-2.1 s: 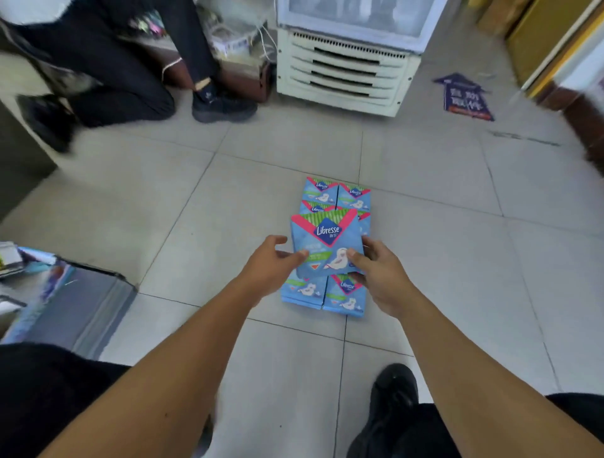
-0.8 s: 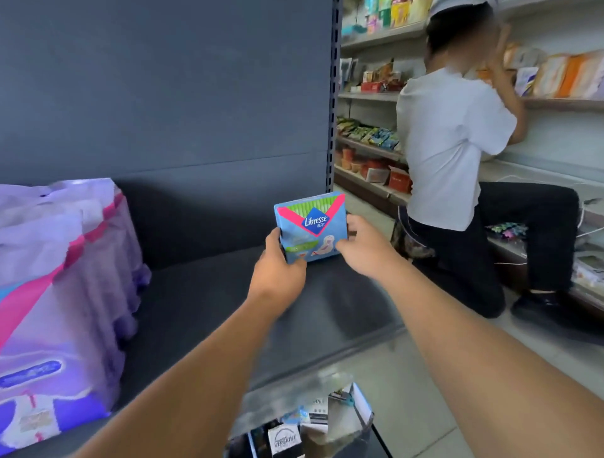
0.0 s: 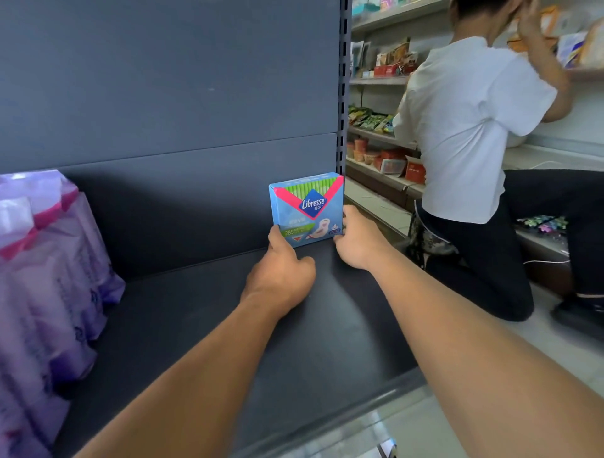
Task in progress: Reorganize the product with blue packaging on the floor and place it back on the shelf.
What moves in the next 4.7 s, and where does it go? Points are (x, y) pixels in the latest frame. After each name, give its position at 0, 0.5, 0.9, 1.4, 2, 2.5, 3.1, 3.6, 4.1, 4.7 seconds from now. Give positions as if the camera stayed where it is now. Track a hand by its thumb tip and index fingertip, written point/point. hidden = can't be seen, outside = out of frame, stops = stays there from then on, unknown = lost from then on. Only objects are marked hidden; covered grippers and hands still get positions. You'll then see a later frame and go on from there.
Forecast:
blue Libresse pad pack: (309, 210) (309, 208) (311, 208) (306, 194) stops
left hand: (300, 258)/(283, 231) (303, 259)/(288, 235) (302, 254)/(285, 235) (467, 415)/(416, 334) unknown
right hand: (338, 236)/(337, 217) (339, 240)/(333, 217) (347, 233)/(351, 216) (511, 425)/(486, 345) unknown

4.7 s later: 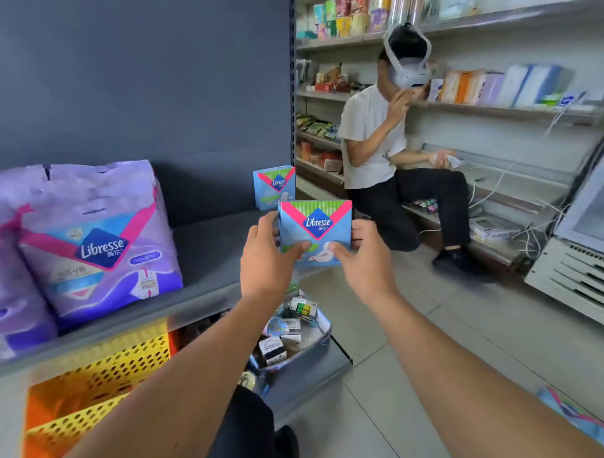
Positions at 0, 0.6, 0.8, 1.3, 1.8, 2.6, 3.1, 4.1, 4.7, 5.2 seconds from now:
blue Libresse pad pack: (315, 232) (289, 196) (285, 192) (280, 189) (281, 190) (279, 183) stops
blue Libresse pad pack: outside outside outside outside outside outside outside outside outside (471, 317)
left hand: (309, 241)/(282, 215) (288, 205)/(268, 196) (280, 205)/(263, 198) (274, 203)/(259, 196) (279, 202)/(261, 196) (429, 300)/(411, 273) outside/(560, 434) outside (537, 454)/(516, 429) (458, 318)/(434, 294)
right hand: (331, 244)/(344, 230) (299, 203)/(308, 193) (292, 199)/(303, 190) (290, 195)/(300, 189) (293, 198)/(302, 190) (440, 309)/(438, 285) outside outside outside (496, 329)/(516, 327)

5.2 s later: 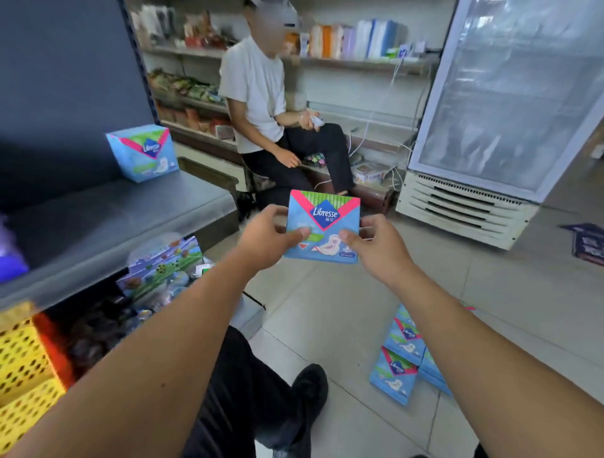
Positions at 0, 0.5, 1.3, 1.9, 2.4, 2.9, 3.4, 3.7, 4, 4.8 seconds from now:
blue Libresse pad pack: (323, 226) (219, 177) (163, 164) (161, 160) (160, 160) (153, 148) stops
blue Libresse pad pack: (394, 376) (394, 376) (394, 376) (394, 376) (394, 376) (394, 376) (394, 376) (394, 376) (394, 364) (386, 388)
left hand: (310, 227)/(294, 215) (200, 174)/(178, 165) (154, 169)/(131, 163) (146, 174)/(136, 176) (144, 173)/(131, 175) (224, 171)/(215, 160) (370, 291)/(357, 272) (387, 330)/(376, 317) (387, 358)/(376, 349) (380, 374)/(370, 369)
right hand: (340, 230)/(355, 226) (234, 174)/(252, 169) (174, 160)/(180, 153) (171, 161)/(183, 162) (177, 166)/(181, 160) (244, 193)/(243, 182) (400, 314)/(402, 304) (414, 362)/(418, 355) (412, 384)/(418, 383) (398, 390)/(403, 389)

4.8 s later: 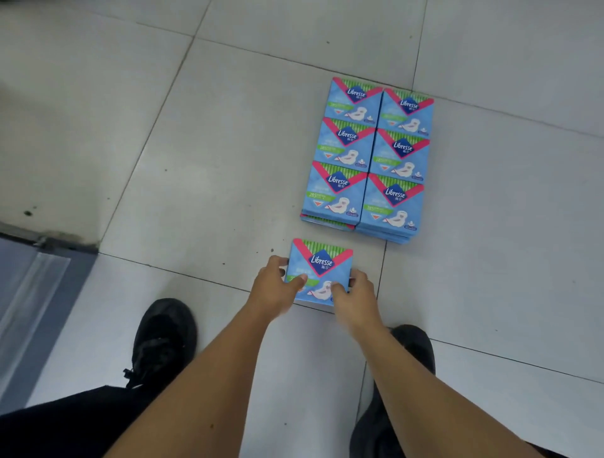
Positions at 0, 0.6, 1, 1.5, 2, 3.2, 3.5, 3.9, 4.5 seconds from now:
blue Libresse pad pack: (319, 272) (83, 241) hidden hidden hidden hidden hidden hidden hidden
left hand: (304, 274)/(289, 264) (14, 271)/outside unknown
right hand: (333, 283)/(340, 274) (135, 222)/(173, 189) unknown

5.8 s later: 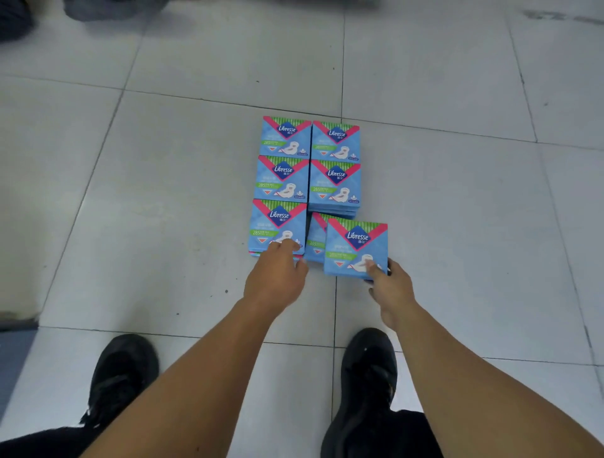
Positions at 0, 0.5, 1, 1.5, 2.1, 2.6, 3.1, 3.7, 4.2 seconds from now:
blue Libresse pad pack: (356, 248) (290, 241) hidden hidden hidden hidden hidden hidden hidden
left hand: (300, 257)/(295, 243) (258, 253)/(237, 226) unknown
right hand: (367, 257)/(370, 257) (334, 249)/(323, 238) unknown

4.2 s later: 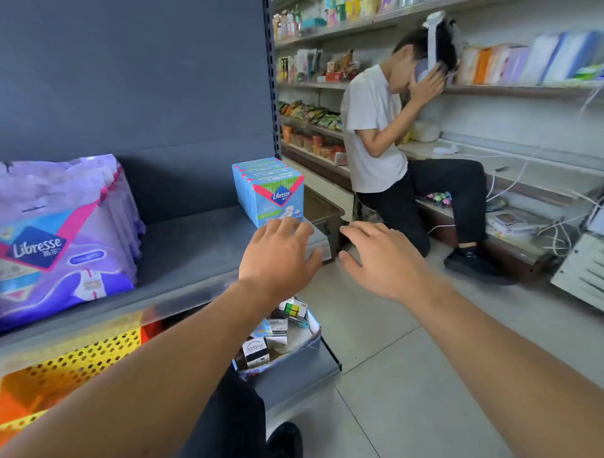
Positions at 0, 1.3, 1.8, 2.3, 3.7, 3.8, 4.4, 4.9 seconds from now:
blue Libresse pad pack: hidden outside outside outside (299, 212) (293, 208) (287, 204) (287, 207)
left hand: (320, 246)/(310, 227) outside outside outside (285, 217)/(265, 198) (282, 214)/(260, 196) (277, 214)/(257, 201) (273, 223)/(266, 212)
right hand: (342, 252)/(342, 227) outside outside outside (315, 215)/(318, 203) (308, 208)/(312, 197) (302, 206)/(308, 197) (316, 223)/(321, 218)

